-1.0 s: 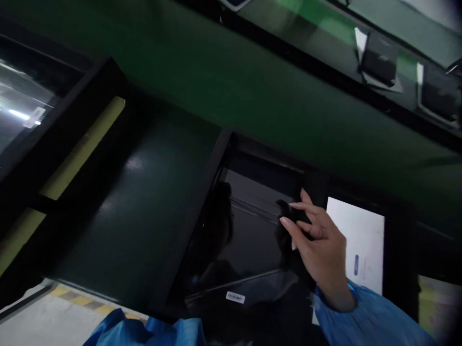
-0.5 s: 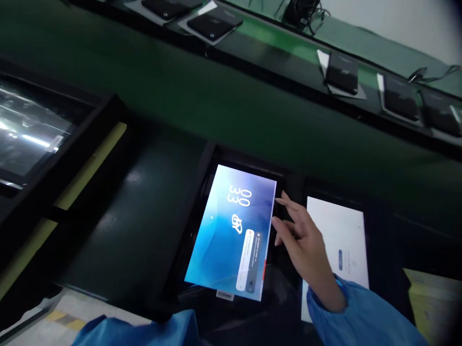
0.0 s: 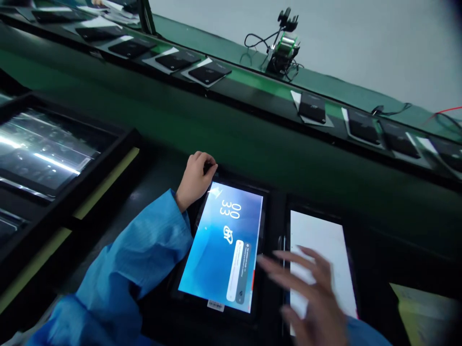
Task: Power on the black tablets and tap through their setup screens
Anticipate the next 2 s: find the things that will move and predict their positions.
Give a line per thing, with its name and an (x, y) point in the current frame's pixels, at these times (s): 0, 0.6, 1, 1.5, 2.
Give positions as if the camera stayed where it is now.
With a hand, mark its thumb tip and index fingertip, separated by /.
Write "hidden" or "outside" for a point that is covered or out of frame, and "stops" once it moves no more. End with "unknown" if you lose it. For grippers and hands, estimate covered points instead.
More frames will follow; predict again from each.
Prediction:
left hand: (215, 165)/(215, 166) (215, 171)/(215, 171) (215, 170)/(215, 171) (212, 176)/(212, 174) (211, 175)/(212, 175)
right hand: (278, 295)/(264, 264) (285, 254)/(279, 233) (275, 298)/(268, 266) (270, 247)/(269, 220) (305, 247)/(287, 253)

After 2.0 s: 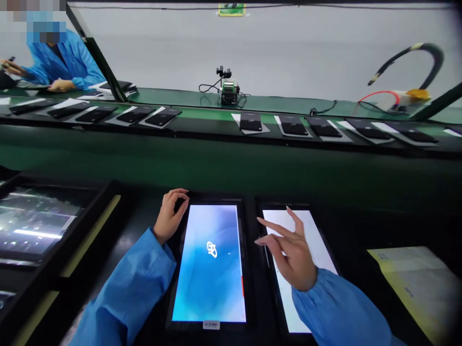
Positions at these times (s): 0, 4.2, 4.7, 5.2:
left hand: (187, 200)/(188, 200) (201, 271)/(204, 228) unknown

